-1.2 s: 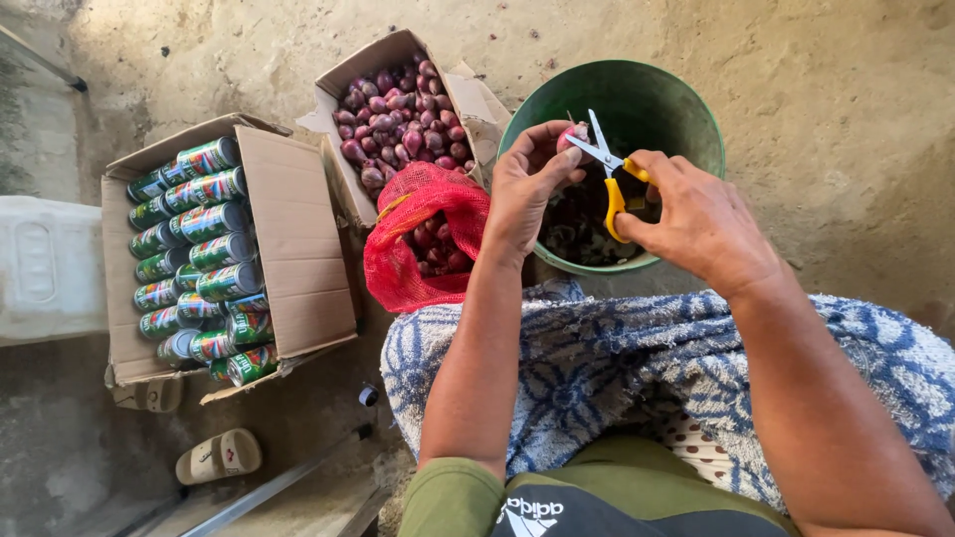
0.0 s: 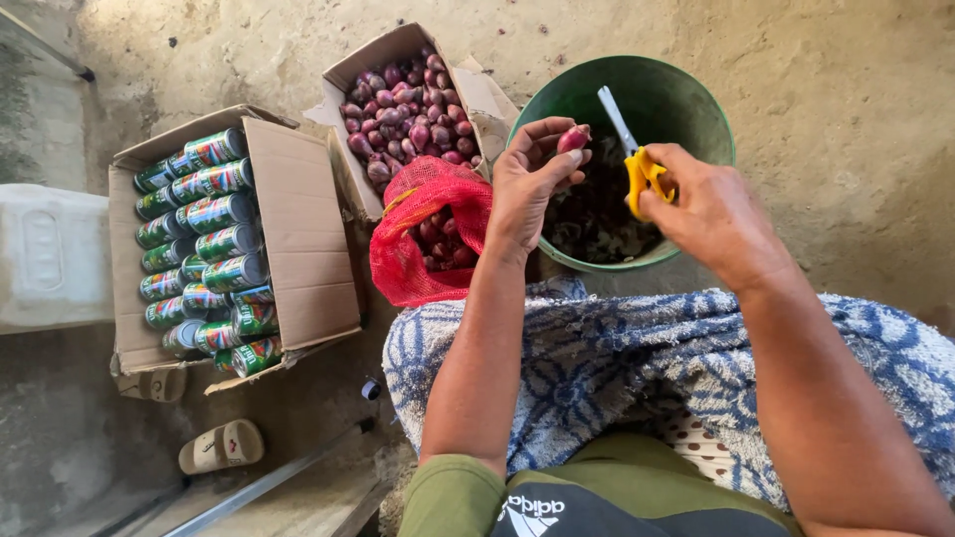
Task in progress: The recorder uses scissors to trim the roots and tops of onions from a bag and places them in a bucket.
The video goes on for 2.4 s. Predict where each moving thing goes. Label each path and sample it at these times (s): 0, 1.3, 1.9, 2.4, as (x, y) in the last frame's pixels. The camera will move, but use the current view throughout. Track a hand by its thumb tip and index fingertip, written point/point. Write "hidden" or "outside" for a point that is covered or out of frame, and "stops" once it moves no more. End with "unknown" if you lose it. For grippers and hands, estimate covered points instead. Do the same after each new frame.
yellow-handled scissors: (634, 155) (625, 161) (615, 166) (610, 161)
right hand: (640, 198)/(651, 147) (630, 199)/(638, 158) (628, 204)/(631, 163) (622, 208)/(631, 158)

